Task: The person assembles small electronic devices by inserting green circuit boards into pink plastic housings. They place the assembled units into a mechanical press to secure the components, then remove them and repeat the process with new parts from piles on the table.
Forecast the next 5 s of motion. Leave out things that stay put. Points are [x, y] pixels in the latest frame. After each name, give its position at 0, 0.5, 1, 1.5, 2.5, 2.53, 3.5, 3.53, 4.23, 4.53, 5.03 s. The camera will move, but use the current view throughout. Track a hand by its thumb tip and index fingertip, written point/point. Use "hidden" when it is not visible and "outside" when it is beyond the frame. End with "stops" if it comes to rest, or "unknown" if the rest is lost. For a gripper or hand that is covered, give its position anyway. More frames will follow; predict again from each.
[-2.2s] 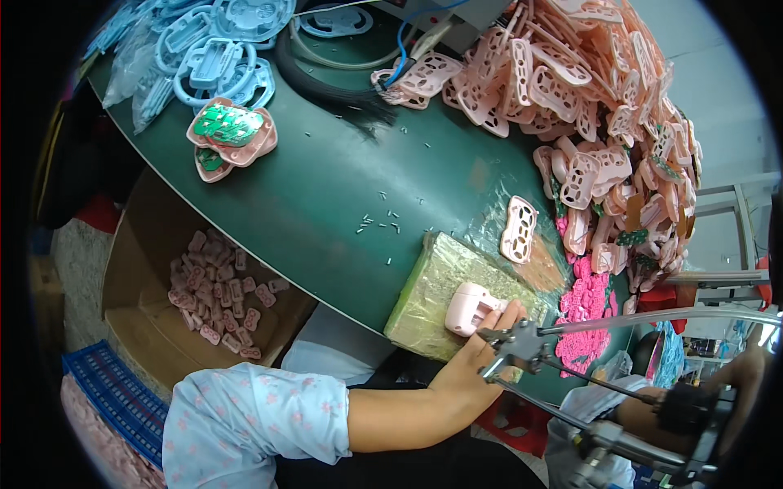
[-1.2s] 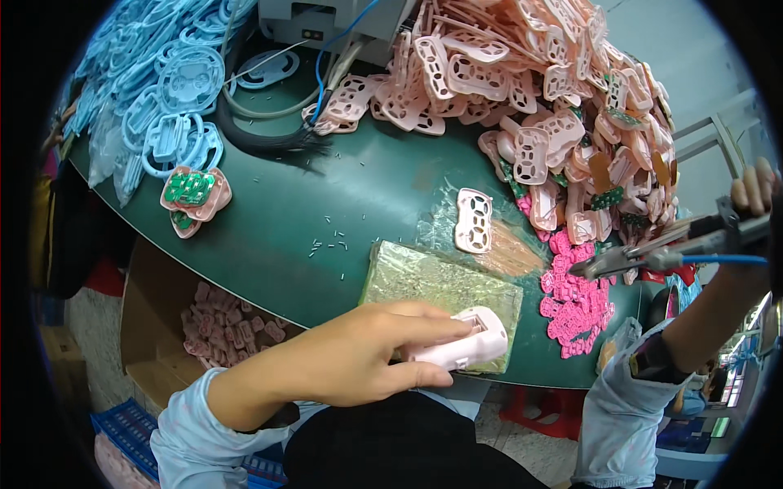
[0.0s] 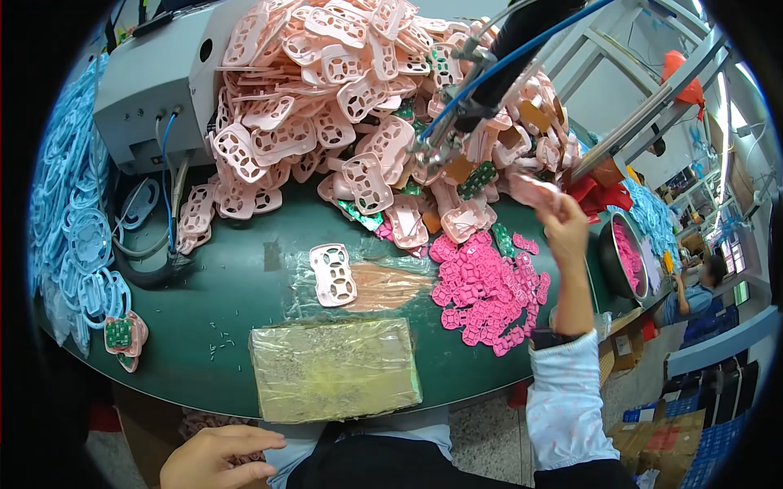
pink plastic back housing: [533, 191] [421, 408] [362, 388] [368, 378] [318, 391] [317, 391] [315, 378] [315, 378] [312, 372] stops
green circuit board with brown back: hidden [401, 467] hidden hidden [326, 368] [322, 365] [343, 414] [343, 414] [316, 384] [326, 423] [341, 430]
left hand: [275, 475]/[277, 444] [385, 426]/[410, 410] [367, 419]/[359, 397] [369, 405]/[351, 377] [311, 390]/[308, 365] [308, 389]/[305, 367] [310, 418]/[314, 406] [310, 418]/[314, 406] [279, 389]/[284, 375] [298, 422]/[300, 412] [314, 433]/[320, 419]
right hand: [532, 208]/[536, 198] [445, 415]/[407, 381] [369, 394]/[351, 361] [358, 395]/[343, 346] [348, 359]/[331, 341] [344, 358]/[327, 335] [364, 386]/[351, 383] [364, 386]/[352, 382] [356, 383]/[347, 377] stops

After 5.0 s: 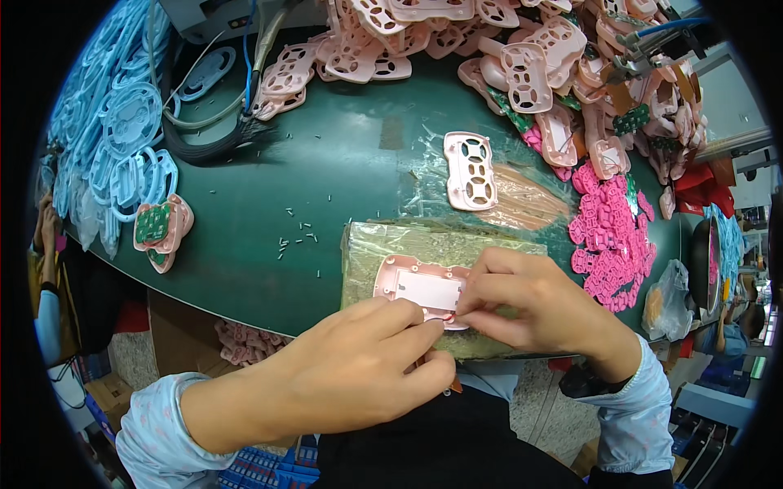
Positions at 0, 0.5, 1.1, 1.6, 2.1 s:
pink plastic back housing: [422, 291] [426, 288] [444, 296] [427, 305] [428, 300]
green circuit board with brown back: [450, 381] [459, 341] [443, 297] [427, 302] [426, 301]
left hand: [409, 378]/[427, 363] [402, 341]/[422, 326] [407, 313]/[427, 275] [401, 350]/[418, 280] [409, 372]/[426, 346]
right hand: [471, 323]/[471, 309] [466, 314]/[470, 302] [491, 307]/[484, 284] [471, 326]/[453, 299] [479, 325]/[452, 294]

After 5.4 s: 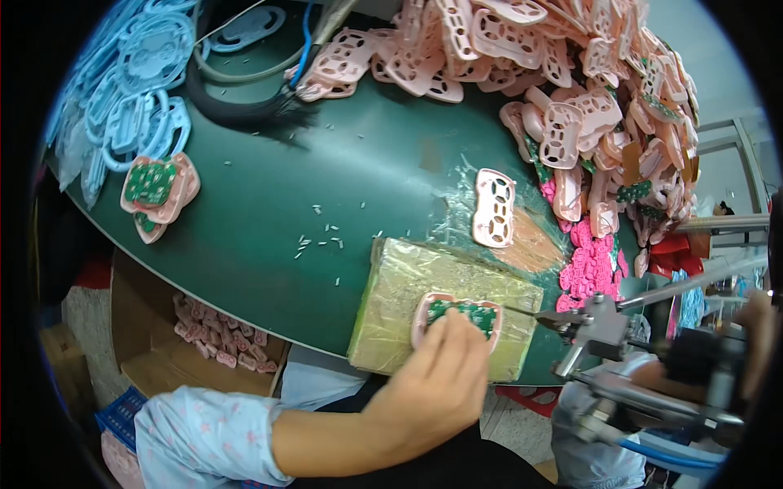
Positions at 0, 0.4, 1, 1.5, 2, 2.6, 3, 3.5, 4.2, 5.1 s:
hanging electric screwdriver with blue hose: hidden hidden hidden [742, 209] [726, 182] stops
pink plastic back housing: [458, 322] [470, 319] [472, 320] [474, 328] [474, 328] [474, 328] [474, 328] [474, 328] [454, 340] [495, 329]
green circuit board with brown back: [460, 318] [475, 316] [476, 317] [472, 325] [472, 325] [472, 325] [472, 325] [472, 325] [455, 330] hidden
pink faceplate with button holes: [494, 208] [494, 208] [494, 208] [495, 208] [453, 213] [506, 341] [500, 343] [497, 428] [498, 336] [499, 353]
bright pink button pad: hidden hidden hidden hidden [568, 312] [566, 335] [508, 346] [499, 437] [498, 331] [499, 356]
left hand: [456, 373]/[465, 340] [479, 367]/[479, 331] [477, 378]/[475, 352] [490, 212]/[475, 158] [454, 221]/[453, 207] [491, 273]/[516, 306] [508, 377]/[509, 304] [486, 450]/[529, 356] [447, 356]/[467, 293] [483, 383]/[472, 324]

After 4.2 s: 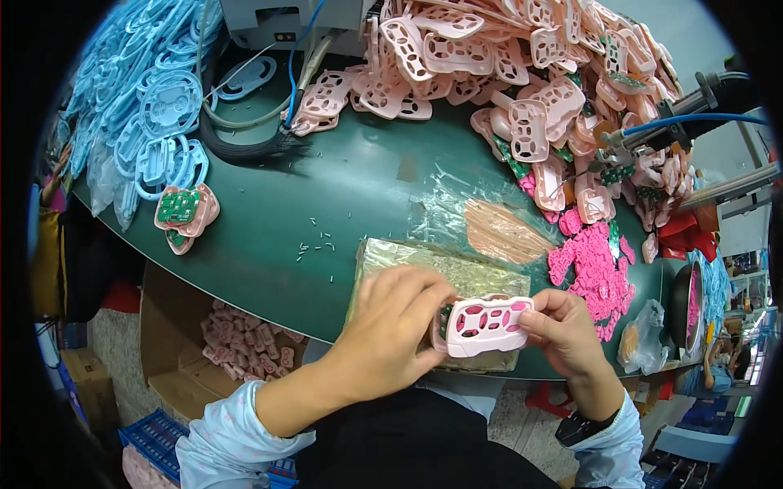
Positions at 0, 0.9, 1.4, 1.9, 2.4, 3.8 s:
pink plastic back housing: [443, 328] [482, 316] [480, 348] [461, 367] [465, 334] [466, 327]
pink faceplate with button holes: [489, 325] [488, 340] [479, 367] [460, 347] [464, 321] [464, 314]
bright pink button pad: [489, 320] [488, 343] [481, 371] [461, 342] hidden hidden
left hand: [442, 346]/[451, 281] [469, 366]/[461, 313] [449, 379]/[460, 335] [438, 330]/[455, 340] [436, 346]/[453, 312] [439, 343]/[449, 309]
right hand: [522, 318]/[520, 315] [516, 329]/[517, 321] [519, 363]/[508, 326] [487, 382]/[491, 353] [472, 342]/[479, 311] [488, 341]/[490, 302]

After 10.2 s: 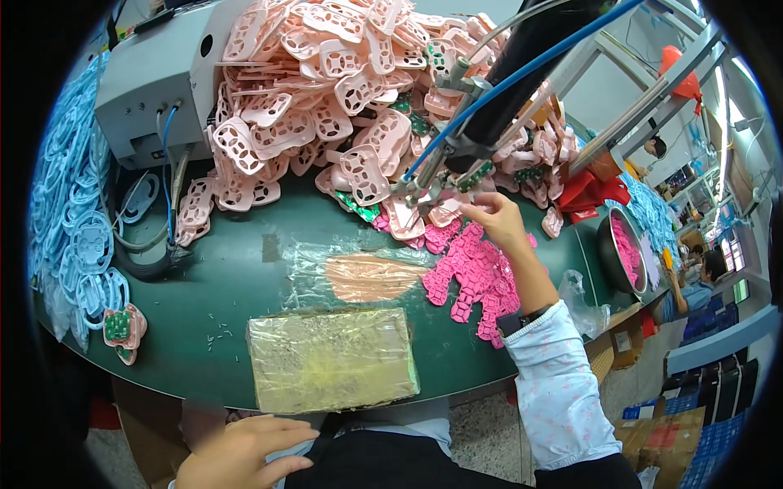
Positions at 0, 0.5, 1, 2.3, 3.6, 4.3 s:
pink plastic back housing: [450, 208] [449, 248] [443, 354] [354, 363] [310, 391] [306, 379]
green circuit board with brown back: hidden hidden [422, 428] hidden [313, 351] [334, 423]
left hand: [314, 469]/[313, 436] [347, 455]/[350, 429] [418, 384]/[432, 344] [370, 386]/[348, 357] [297, 377]/[296, 362] [308, 424]/[313, 411]
right hand: [465, 208]/[474, 205] [520, 214]/[522, 196] [472, 367]/[472, 323] [359, 383]/[363, 328] [344, 389]/[330, 375] [353, 387]/[348, 371]

